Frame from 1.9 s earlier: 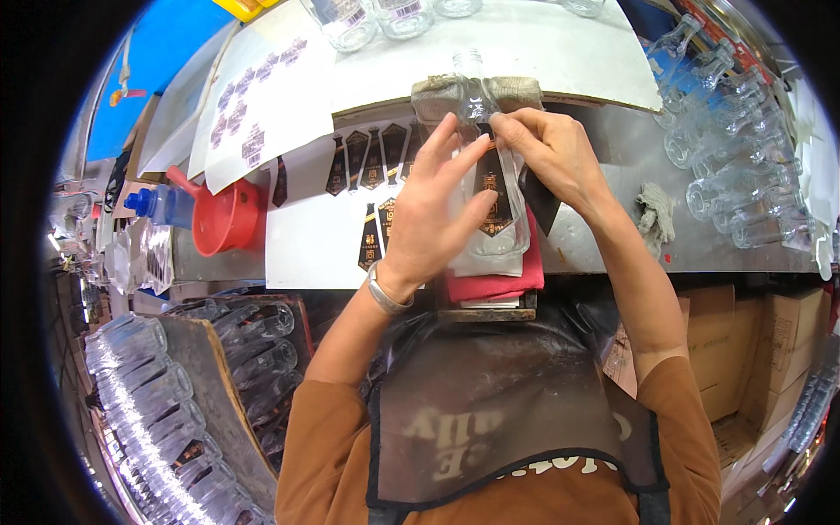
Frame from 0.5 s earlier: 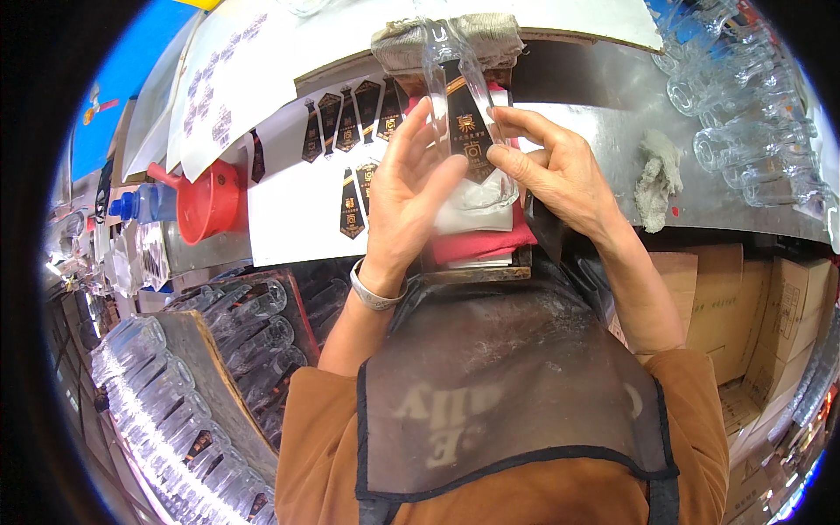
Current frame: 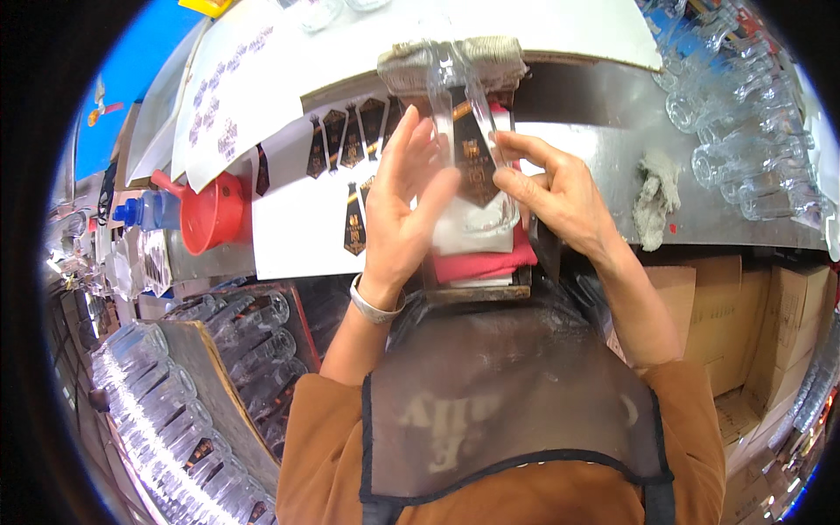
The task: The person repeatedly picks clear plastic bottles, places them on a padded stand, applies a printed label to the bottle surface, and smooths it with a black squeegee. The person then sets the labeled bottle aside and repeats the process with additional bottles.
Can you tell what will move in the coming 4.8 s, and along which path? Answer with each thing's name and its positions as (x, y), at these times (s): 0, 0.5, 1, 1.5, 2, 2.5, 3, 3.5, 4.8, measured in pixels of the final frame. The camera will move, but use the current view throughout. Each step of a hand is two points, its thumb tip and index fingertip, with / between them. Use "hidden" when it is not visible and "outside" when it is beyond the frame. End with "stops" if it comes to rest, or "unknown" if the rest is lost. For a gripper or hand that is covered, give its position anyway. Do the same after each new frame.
black squeegee: (546, 249) (543, 246) (557, 216) (505, 64) (479, 57) (474, 113) (484, 183) (538, 240) (528, 186)
left hand: (454, 174)/(416, 113) (462, 152)/(442, 93) unknown
right hand: (495, 176)/(496, 139) (495, 179)/(497, 144) (533, 144)/(517, 135) (503, 53)/(494, 30) (477, 35)/(460, 12) (485, 120)/(453, 103) (525, 194)/(501, 186) (494, 175)/(506, 164) (470, 118)/(487, 117)

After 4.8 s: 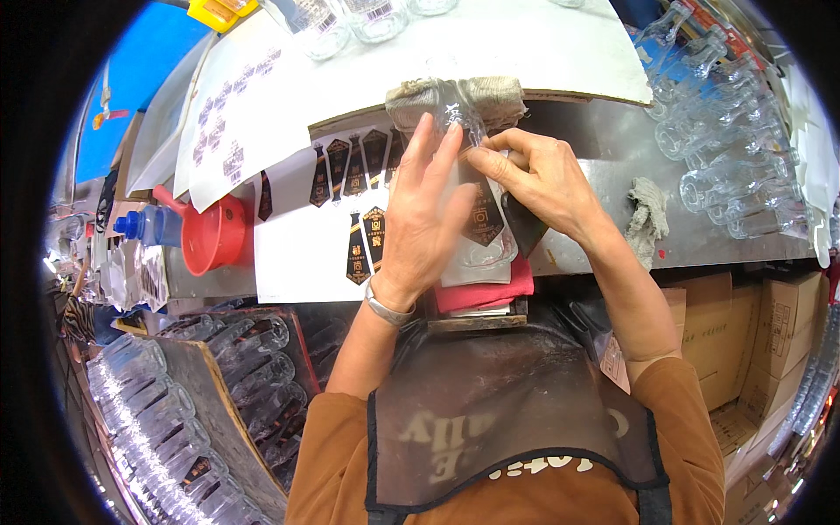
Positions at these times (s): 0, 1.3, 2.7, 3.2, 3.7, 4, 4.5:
clear bottle: (472, 181) (474, 182) (473, 176) (472, 181) (471, 176) (470, 173) (473, 164)
black squeegee: (525, 220) (497, 87) (509, 161) (476, 117) (502, 86) (506, 281) (561, 314)
black and gold tie-shaped label: (480, 203) (481, 198) (478, 193) (477, 198) (477, 191) (477, 191) (478, 179)
left hand: (467, 186)/(454, 128) (472, 192)/(414, 117) (468, 269)/(409, 175) (470, 267)/(411, 175) (472, 267)/(408, 176) (492, 260)/(436, 180) (477, 255)/(431, 178)
right hand: (472, 157)/(487, 153) (501, 87)/(482, 56) (518, 172)/(500, 146) (485, 95)/(467, 65) (493, 130)/(479, 110) (531, 272)/(510, 264) (522, 240)/(520, 198)

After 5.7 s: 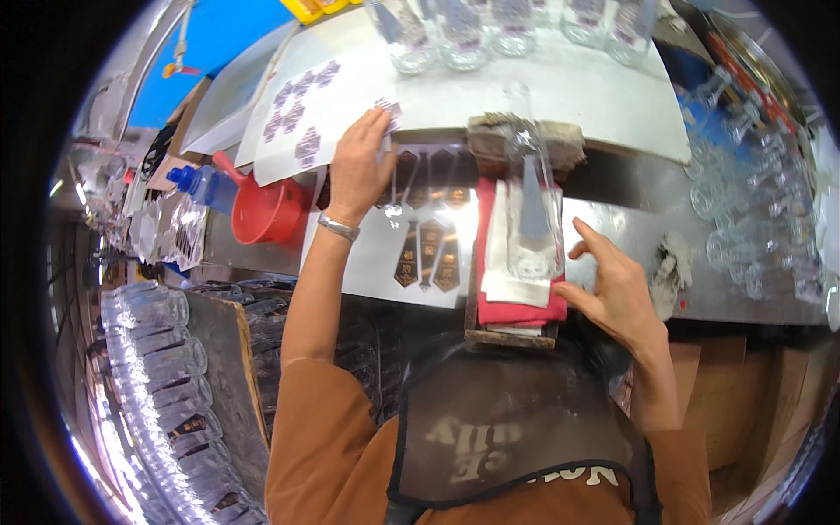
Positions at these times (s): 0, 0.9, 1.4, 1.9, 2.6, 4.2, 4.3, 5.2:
clear bottle: (530, 194) (525, 198) (528, 199) (527, 201) (532, 204) (530, 203) (530, 204) (554, 170)
black squeegee: hidden hidden (590, 289) (578, 279) (569, 185) (547, 149) (559, 127) (613, 302)
clear barcode label: (386, 113) (530, 207) (529, 210) (528, 215) (534, 221) (531, 215) (531, 216) (572, 183)
left hand: (389, 138)/(385, 112) (529, 265)/(539, 216) (512, 217)/(520, 174) (524, 227)/(523, 180) (524, 229)/(519, 174) (527, 286)/(471, 198) (528, 286)/(473, 198) (584, 109)/(557, 51)
right hand: (566, 280)/(577, 220) (545, 280)/(558, 217) (563, 225)/(561, 195) (542, 219)/(548, 188) (577, 168)/(574, 142) (541, 212)/(536, 188) (537, 177)/(535, 153) (624, 298)/(618, 274)

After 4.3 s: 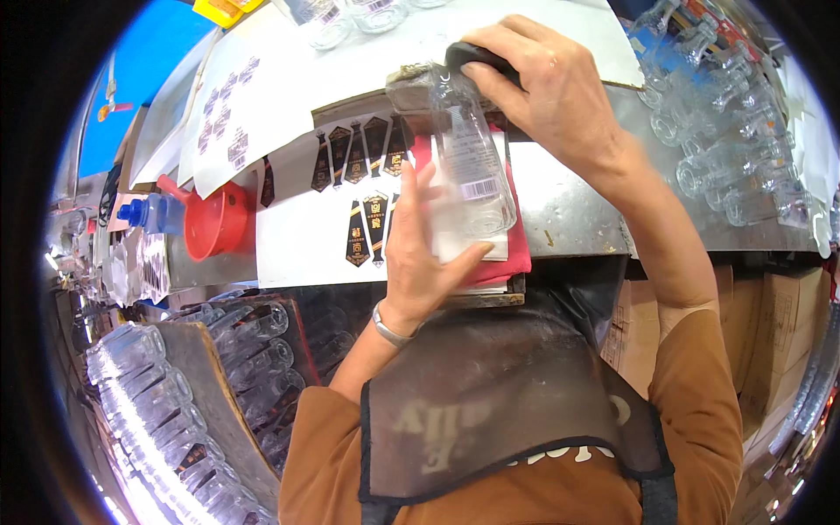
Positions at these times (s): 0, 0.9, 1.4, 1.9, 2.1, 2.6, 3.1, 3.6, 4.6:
clear bottle: (470, 154) (491, 101) outside hidden hidden hidden hidden hidden hidden
black squeegee: (479, 63) (578, 244) (737, 230) (746, 208) (674, 126) (533, 274) (549, 259) (564, 243) (571, 249)
clear barcode label: (471, 165) (497, 116) hidden hidden hidden hidden hidden hidden hidden
clear bottle: (722, 167) (722, 167) (722, 167) (707, 163) (567, 133) (463, 151) stops
black and gold tie-shaped label: (268, 184) (268, 184) (268, 184) (268, 184) (268, 184) (268, 184) (268, 184) (272, 191) (352, 139)
left hand: (482, 242)/(403, 159) (495, 31)/outside outside (583, 112)/(576, 14) (567, 217)/(534, 97) (447, 205)/(419, 147) (462, 207)/(428, 157) (310, 214)/(281, 203) (348, 155)/(360, 138)
right hand: (464, 120)/(456, 95) (590, 238)/(578, 213) (759, 189)/(761, 180) (741, 122)/(749, 106) (641, 18)/(609, 5) (487, 206)/(493, 174) (497, 191)/(495, 170) (548, 172)/(537, 161) (555, 182)/(544, 168)

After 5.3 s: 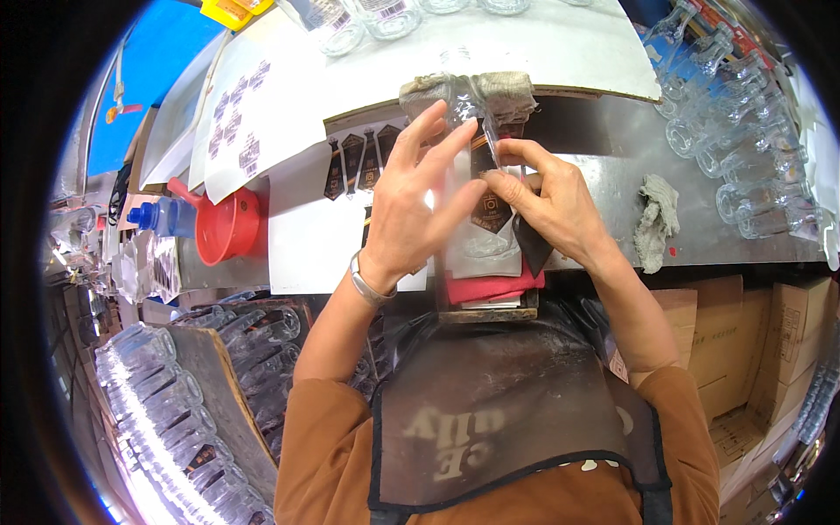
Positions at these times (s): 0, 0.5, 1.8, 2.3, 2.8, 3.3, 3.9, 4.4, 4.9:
black squeegee: (532, 243) (547, 262) (545, 269) (574, 209) (506, 74) (488, 62) (504, 221) (508, 124) (557, 190)
black and gold tie-shaped label: (488, 190) (487, 187) (486, 191) (492, 191) (492, 189) (490, 188) (487, 172) (490, 191) (490, 190)
left hand: (477, 184)/(473, 125) (463, 196)/(439, 146) (475, 181)/(473, 125) (479, 183)/(475, 126) (478, 179)/(439, 102) (482, 184)/(426, 104) (442, 170)/(435, 132) (421, 121)/(446, 122) (467, 102)/(459, 122)
right hand: (489, 178)/(497, 152) (503, 188)/(503, 166) (502, 206)/(503, 175) (573, 143)/(547, 151) (511, 70)/(494, 44) (492, 62)/(473, 35) (529, 246)/(517, 239) (513, 121)/(501, 86) (520, 112)/(507, 132)

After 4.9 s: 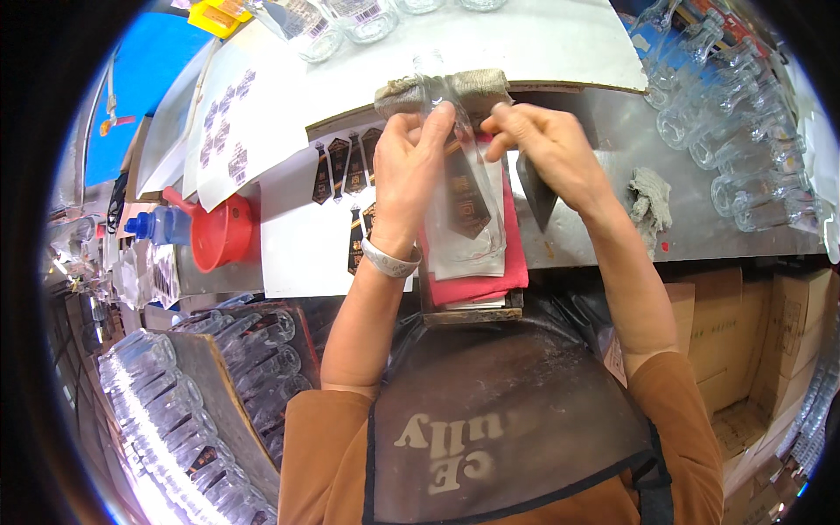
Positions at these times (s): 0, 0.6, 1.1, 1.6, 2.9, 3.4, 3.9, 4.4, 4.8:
black squeegee: (537, 188) (511, 187) (493, 102) hidden (553, 306) (557, 258) (556, 271) (551, 272) (547, 272)
black and gold tie-shaped label: (465, 192) (462, 194) (465, 192) (456, 151) (458, 182) (458, 179) (458, 179) (458, 178) hidden
clear barcode label: hidden hidden hidden hidden (219, 101) (237, 86) (255, 114) (305, 145) (443, 190)
left hand: (441, 103)/(438, 123) (415, 111)/(460, 136) (395, 119)/(442, 132) (383, 167)/(397, 144) (492, 257)/(442, 182) (267, 90)/(234, 88) (318, 117)/(284, 104) (312, 156)/(311, 140) (494, 254)/(478, 168)
right hand: (494, 109)/(485, 130) (447, 115)/(460, 152) (492, 93)/(479, 64) (468, 227)/(443, 223) (511, 232)/(514, 196) (534, 197)/(534, 175) (533, 215)/(530, 187) (508, 246)/(511, 186) (498, 247)/(501, 191)

